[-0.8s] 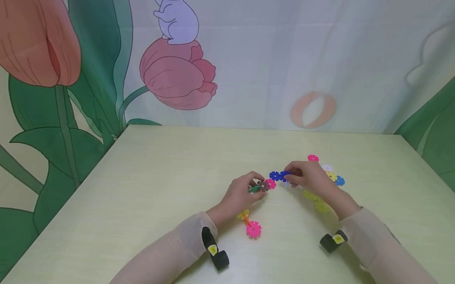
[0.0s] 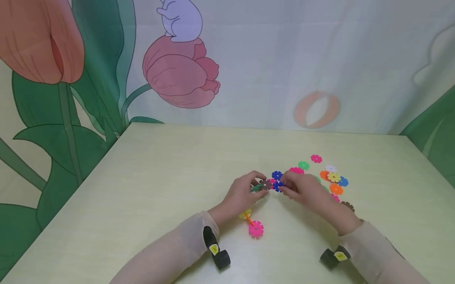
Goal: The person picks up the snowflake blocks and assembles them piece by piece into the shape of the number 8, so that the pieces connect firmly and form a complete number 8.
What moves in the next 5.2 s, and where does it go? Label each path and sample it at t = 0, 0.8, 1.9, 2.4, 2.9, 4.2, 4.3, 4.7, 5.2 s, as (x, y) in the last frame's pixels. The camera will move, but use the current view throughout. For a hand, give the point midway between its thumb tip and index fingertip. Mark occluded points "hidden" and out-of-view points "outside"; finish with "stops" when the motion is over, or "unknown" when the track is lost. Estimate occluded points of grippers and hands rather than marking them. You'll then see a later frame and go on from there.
multicolored snowflake block chain: (249, 215) (252, 216) (261, 218) stops
dark blue snowflake block: (278, 186) (273, 183) (270, 184) stops
green snowflake block: (315, 179) (315, 179) (315, 179) (315, 179) (315, 179) (312, 180) (313, 180) (307, 176) (289, 179)
right hand: (277, 186) (273, 185) (272, 183) (286, 176) (301, 176) (305, 176) (304, 176) (301, 173) (285, 176)

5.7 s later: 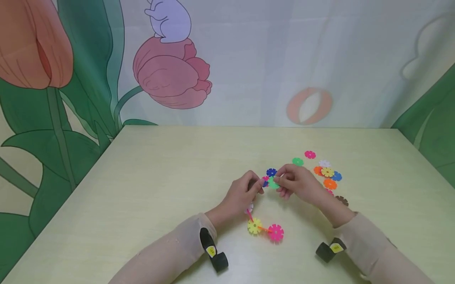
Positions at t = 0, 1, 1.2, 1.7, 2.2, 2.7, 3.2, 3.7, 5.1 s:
dark blue snowflake block: (264, 184) (259, 188) (258, 186) stops
green snowflake block: (273, 182) (269, 186) (268, 185) (266, 185) stops
yellow snowflake block: (307, 191) (307, 191) (307, 191) (307, 191) (307, 191) (307, 191) (307, 190) (306, 191) (273, 188)
right hand: (271, 178) (268, 179) (270, 177) (286, 172) (297, 182) (302, 187) (301, 188) (299, 187) (274, 187)

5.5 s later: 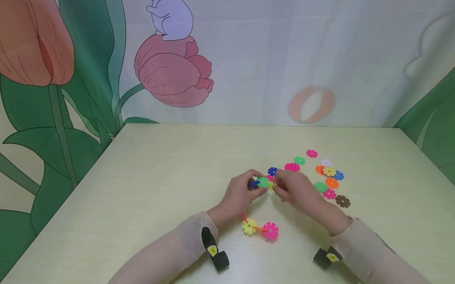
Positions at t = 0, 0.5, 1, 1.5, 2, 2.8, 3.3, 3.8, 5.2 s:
green snowflake block: (263, 182) (263, 179) (257, 183) (254, 185) stops
yellow snowflake block: (272, 185) (270, 181) (268, 186) (267, 184) (265, 182) (266, 182) (265, 181) (264, 182) (257, 184)
white snowflake block: (286, 178) (286, 178) (286, 178) (286, 178) (286, 178) (286, 178) (278, 177) (271, 179) (267, 180)
right hand: (271, 186) (271, 179) (267, 183) (272, 180) (280, 175) (281, 175) (274, 174) (269, 176) (268, 175)

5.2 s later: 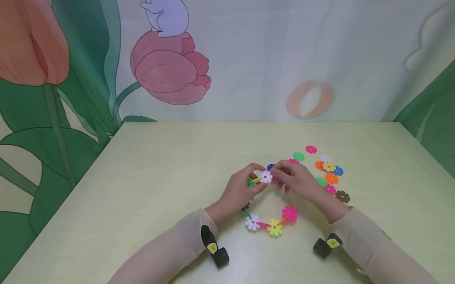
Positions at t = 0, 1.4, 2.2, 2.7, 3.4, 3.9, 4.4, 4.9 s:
white snowflake block: (266, 177) (264, 177) (263, 176) (263, 176) (263, 175) (253, 178) stops
right hand: (267, 172) (268, 173) (272, 179) (271, 181) (270, 178) (266, 178) (272, 171) (276, 164)

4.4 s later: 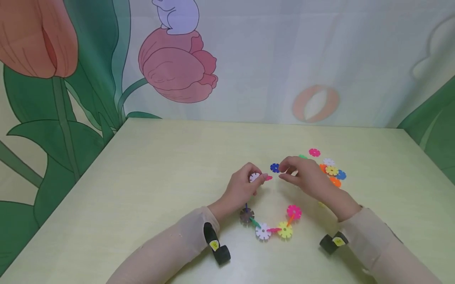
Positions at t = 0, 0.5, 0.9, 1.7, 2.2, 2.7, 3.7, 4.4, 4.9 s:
pink snowflake block: (268, 178) (267, 177) (267, 177) (267, 177) (267, 176) (266, 176) (264, 175) (260, 179) (257, 178)
dark blue snowflake block: (275, 168) (275, 168) (275, 168) (275, 165) (276, 165) (277, 174) (271, 175) (268, 177) (266, 176)
right hand: (276, 172) (279, 165) (272, 165) (272, 162) (274, 162) (275, 170) (269, 171) (268, 172) (280, 167)

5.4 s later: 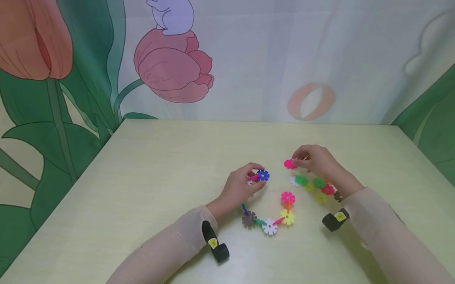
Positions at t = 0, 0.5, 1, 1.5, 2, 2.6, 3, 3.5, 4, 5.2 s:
dark blue snowflake block: (245, 210) (245, 210) (245, 209) (244, 209) (244, 209) (244, 208) (245, 210) (246, 210) (250, 210) (254, 223)
green snowflake block: hidden hidden hidden hidden hidden hidden hidden hidden (244, 203) (244, 216)
white snowflake block: (251, 181) (251, 182) (251, 182) (250, 182) (249, 180) (248, 180) (249, 181) (248, 181) hidden (245, 198)
dark blue snowflake block: (262, 176) (263, 176) (263, 176) (262, 175) (261, 174) (260, 174) (260, 174) (259, 175) (260, 173) (250, 177)
pink snowflake block: (293, 164) (291, 163) (291, 163) (289, 161) (277, 170) (271, 176) (269, 176) (266, 176) (269, 173) (262, 177)
right hand: (287, 161) (284, 162) (287, 162) (285, 161) (276, 171) (271, 178) (269, 178) (266, 178) (267, 173) (272, 170)

